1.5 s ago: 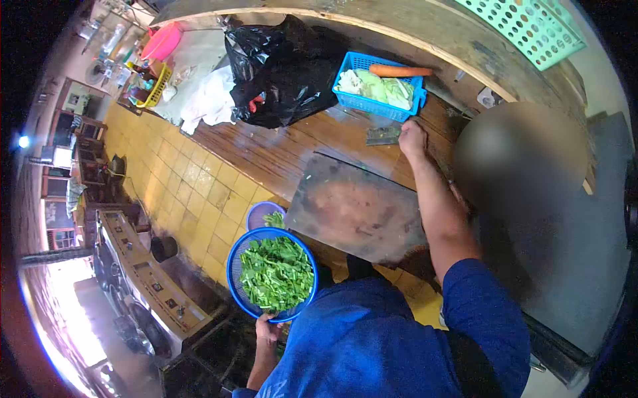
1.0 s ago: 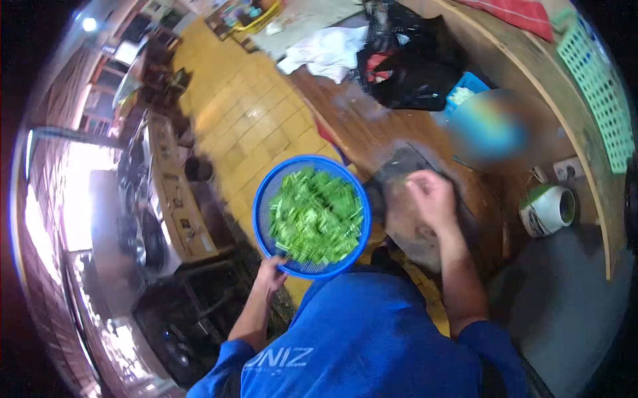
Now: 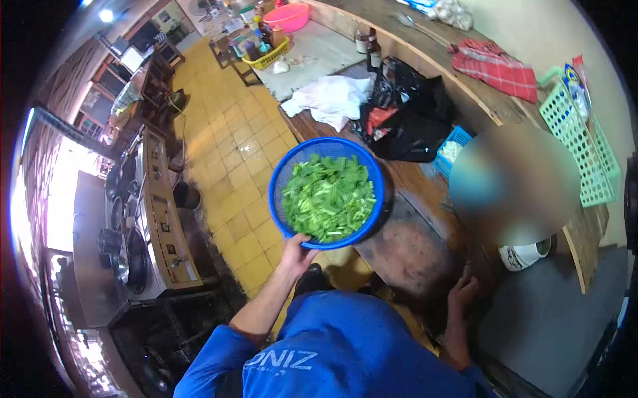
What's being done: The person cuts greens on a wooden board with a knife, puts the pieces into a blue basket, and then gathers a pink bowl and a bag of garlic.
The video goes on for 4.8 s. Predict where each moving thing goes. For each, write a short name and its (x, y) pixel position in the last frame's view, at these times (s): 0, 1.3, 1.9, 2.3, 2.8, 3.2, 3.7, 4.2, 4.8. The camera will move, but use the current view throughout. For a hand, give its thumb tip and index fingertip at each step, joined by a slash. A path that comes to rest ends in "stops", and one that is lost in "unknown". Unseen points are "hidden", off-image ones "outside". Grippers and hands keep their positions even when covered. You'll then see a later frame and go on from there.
round blue colander of chopped greens: (327, 193) (342, 152) stops
left hand: (307, 236)/(310, 229) (250, 273)/(252, 271) (203, 239)/(208, 237) (180, 200)/(186, 206) (184, 198)/(187, 205) (178, 170)/(181, 174) (176, 105)/(180, 108) (223, 49)/(228, 50) (273, 18)/(277, 23)
right hand: (462, 276)/(470, 274) (381, 242)/(393, 225) (307, 236)/(319, 233) (258, 208)/(263, 212) (251, 149)/(253, 150) (213, 89)/(216, 90) (214, 122)/(218, 126) (207, 166)/(207, 168) (209, 145)/(208, 147)

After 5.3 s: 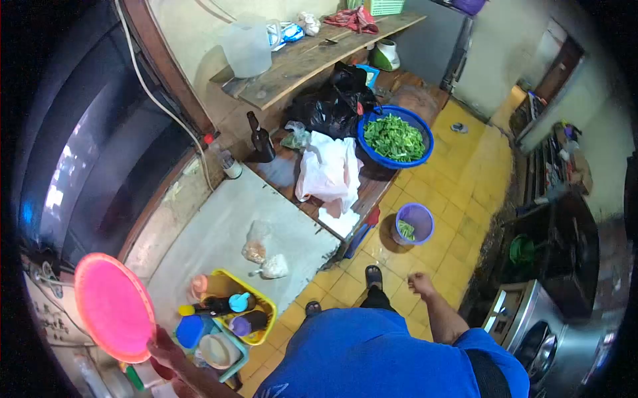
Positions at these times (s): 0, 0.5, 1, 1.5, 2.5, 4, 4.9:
round blue colander of chopped greens: (395, 137) (395, 138) (353, 226) (271, 263) (294, 227) stops
pink plastic bowl: (115, 307) (127, 330) (108, 287) (354, 171) (394, 139) stops
pale cabbage wedge: hidden hidden hidden hidden (383, 73) (362, 76) (399, 68)
left hand: (149, 337)/(149, 328) (191, 378)/(187, 363) (165, 344)/(163, 328) (332, 241)/(324, 230) (447, 200)/(443, 205) (465, 169)/(463, 174) (438, 160)/(436, 164)
right hand: (409, 274)/(408, 277) (413, 149)/(406, 151) (398, 225)/(391, 218) (389, 229)/(381, 224) (492, 196)/(490, 197) (358, 72)/(350, 69) (398, 71)/(388, 65)

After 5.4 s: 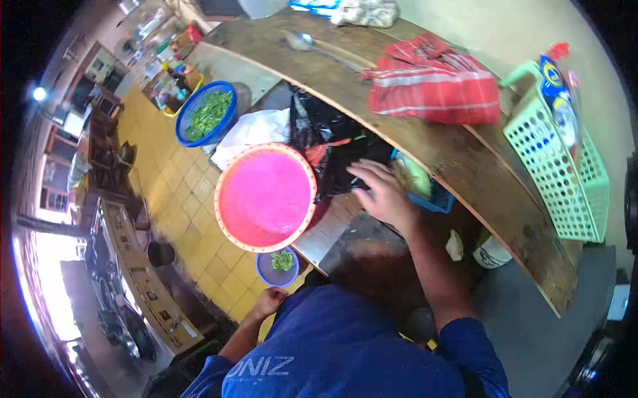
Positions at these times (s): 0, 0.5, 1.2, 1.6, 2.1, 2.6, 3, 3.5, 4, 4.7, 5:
black plastic bag of vegetables: (337, 144) (349, 153) (334, 137) (320, 141) (321, 147) (307, 129) (333, 149) stops
red plastic bag: (319, 153) (319, 153) (319, 153) (316, 139) (314, 148) (312, 150) (326, 146) (299, 159) (347, 260) (374, 272) (377, 271)
left hand: (285, 291)/(287, 291) (316, 153)/(314, 135) (290, 90)/(286, 85) (301, 129)/(303, 115) (301, 119)/(305, 111) (283, 156)/(284, 154) (299, 147)/(300, 135) (263, 125)/(256, 116) (339, 259)/(356, 246) (323, 178)/(325, 171) (320, 177)/(326, 171)
right hand: (359, 187)/(354, 166) (397, 195)/(396, 189) (366, 134)/(378, 110) (316, 148)/(326, 129) (337, 141)/(346, 124) (330, 145)/(329, 134) (352, 133)/(354, 129) (360, 178)/(345, 173) (335, 254)/(338, 225) (375, 285)/(386, 267) (380, 280)/(386, 266)

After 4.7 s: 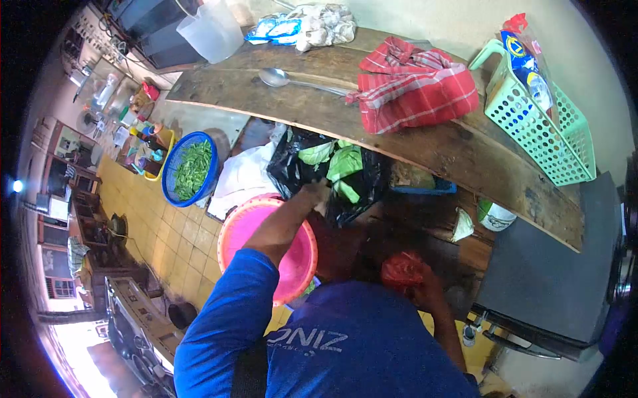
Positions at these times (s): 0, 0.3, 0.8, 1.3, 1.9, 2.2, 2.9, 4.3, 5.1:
red plastic bag: (403, 272) (404, 269) (402, 269) (396, 275) (411, 284) (410, 281) (418, 317) outside outside
clear bag of white garlic: (325, 26) (325, 26) (325, 26) (325, 26) (353, 25) (301, 46) (320, 317) outside outside
small clear bag of white garlic: hidden (324, 188) (238, 173) (352, 46) (350, 47) (299, 84) hidden hidden hidden
left hand: (324, 199)/(323, 192) (321, 199)/(325, 192) (222, 169)/(216, 172) (351, 25)/(343, 22) (342, 15)/(331, 19) (263, 40)/(276, 34) (311, 318)/(325, 314) outside outside
right hand: (407, 282)/(411, 264) (409, 276)/(410, 262) (417, 272)/(418, 261) (411, 283)/(411, 272) (423, 279)/(418, 277) (418, 285)/(418, 280) (419, 320)/(422, 310) outside outside

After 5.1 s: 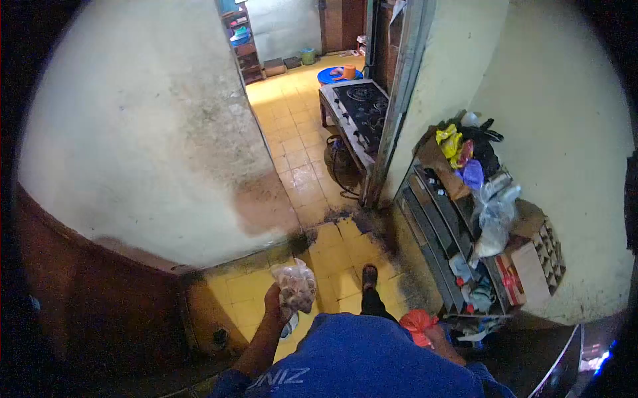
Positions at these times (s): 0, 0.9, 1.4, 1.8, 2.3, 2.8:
red plastic bag: (419, 326) (380, 337) (264, 359) (288, 395) outside outside
clear bag of white garlic: (295, 285) (387, 197) (432, 352) outside outside hidden
left hand: (279, 277)/(294, 274) (391, 179)/(395, 191) (445, 344)/(440, 354) outside outside unknown
right hand: (418, 329)/(422, 327) (377, 337)/(374, 343) (264, 363)/(261, 362) (300, 397)/(302, 394) outside outside

